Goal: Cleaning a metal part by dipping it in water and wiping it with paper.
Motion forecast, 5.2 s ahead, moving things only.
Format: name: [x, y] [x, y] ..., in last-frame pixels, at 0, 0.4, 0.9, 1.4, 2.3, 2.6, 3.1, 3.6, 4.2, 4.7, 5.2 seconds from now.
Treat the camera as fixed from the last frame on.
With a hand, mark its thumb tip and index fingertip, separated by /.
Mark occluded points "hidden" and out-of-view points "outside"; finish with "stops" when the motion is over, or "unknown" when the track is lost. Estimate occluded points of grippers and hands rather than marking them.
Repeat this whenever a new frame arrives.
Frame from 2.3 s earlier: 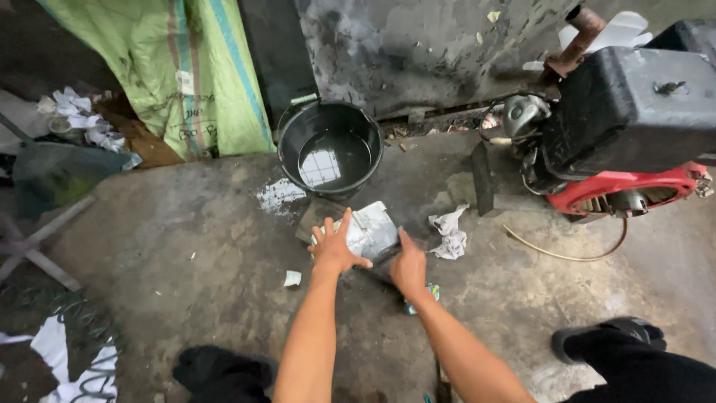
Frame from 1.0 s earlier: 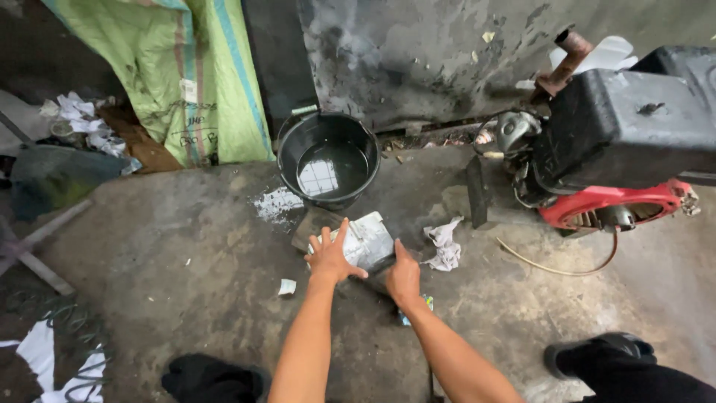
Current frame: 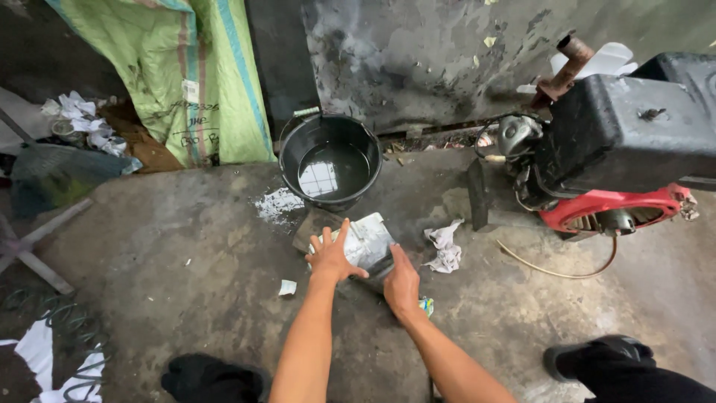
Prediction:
left hand: [366, 278]/[346, 220] [366, 280]/[346, 222] [367, 280]/[346, 221] [366, 279]/[345, 221] [367, 278]/[346, 220] [366, 279]/[346, 220] [368, 279]/[347, 221] [368, 279]/[348, 221] [368, 278]/[348, 221] [370, 283]/[350, 226] [364, 285]/[359, 237]

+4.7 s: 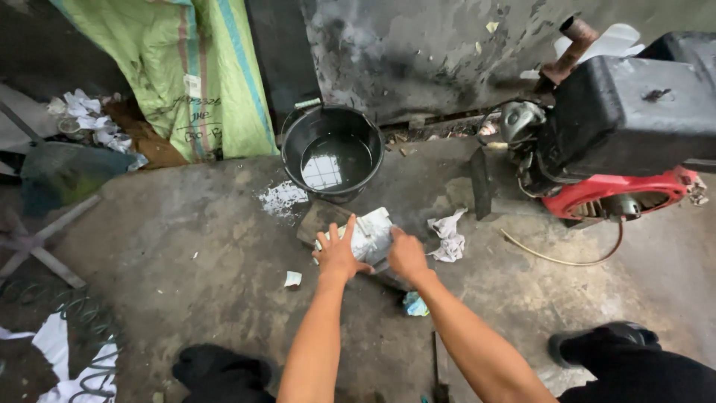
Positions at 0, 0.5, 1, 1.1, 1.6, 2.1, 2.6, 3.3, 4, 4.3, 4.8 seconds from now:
small dark gray piece of sandpaper: [383, 264] hidden hidden hidden hidden [403, 241] [384, 236] hidden hidden hidden hidden
left hand: [372, 272]/[352, 216] [367, 275]/[360, 228] [370, 280]/[363, 228] [362, 268]/[362, 227] [370, 279]/[364, 229] [374, 279]/[362, 222] [370, 275]/[357, 221] [359, 281]/[362, 223] [348, 276]/[360, 223] [349, 277]/[358, 221] [365, 281]/[360, 222]
right hand: [398, 247]/[393, 232] [387, 263]/[396, 240] [387, 263]/[400, 242] [380, 269]/[395, 244] [390, 259]/[403, 240] [400, 247]/[400, 233] [387, 259]/[382, 231] [394, 279]/[378, 246] [390, 276]/[377, 249] [385, 258]/[373, 231] [386, 265]/[373, 231]

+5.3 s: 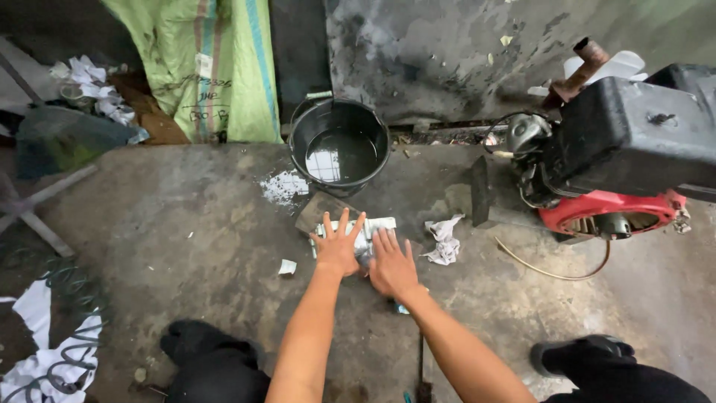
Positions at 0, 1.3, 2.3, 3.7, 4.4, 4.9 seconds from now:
right hand: [373, 264]/[374, 234] [365, 258]/[375, 238] [366, 274]/[378, 250] [365, 264]/[375, 243] [367, 270]/[376, 248] [369, 278]/[378, 256]

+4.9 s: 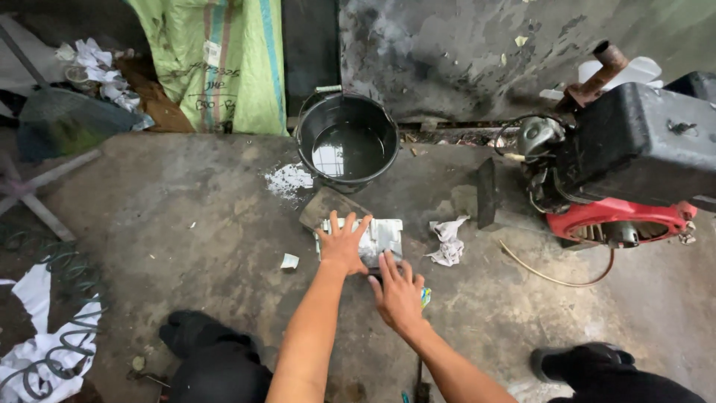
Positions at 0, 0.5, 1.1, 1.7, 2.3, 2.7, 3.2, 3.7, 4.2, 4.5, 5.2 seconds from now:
small dark gray piece of sandpaper: [387, 261] [379, 252] hidden hidden hidden hidden hidden hidden hidden hidden [422, 247]
right hand: [371, 280]/[381, 258] [367, 268]/[380, 247] [370, 246]/[379, 225] [369, 281]/[381, 256] [368, 245]/[379, 225] [369, 259]/[380, 239] [369, 243]/[378, 224] [370, 246]/[378, 225] [374, 257]/[380, 236] [375, 242]/[379, 226] [418, 227]/[421, 227]

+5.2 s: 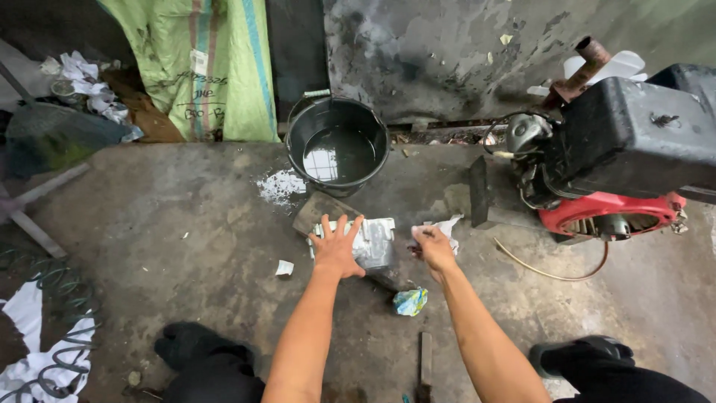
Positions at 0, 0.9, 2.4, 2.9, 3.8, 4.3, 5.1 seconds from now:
small dark gray piece of sandpaper: [417, 249] [378, 240] [382, 237] [382, 228] [383, 228] [382, 230] [378, 237]
right hand: [412, 228]/[416, 228] [382, 254]/[373, 241] [389, 241]/[380, 236] [392, 236]/[381, 228] [392, 233]/[381, 227] [389, 236]/[379, 228] [386, 241]/[375, 233]

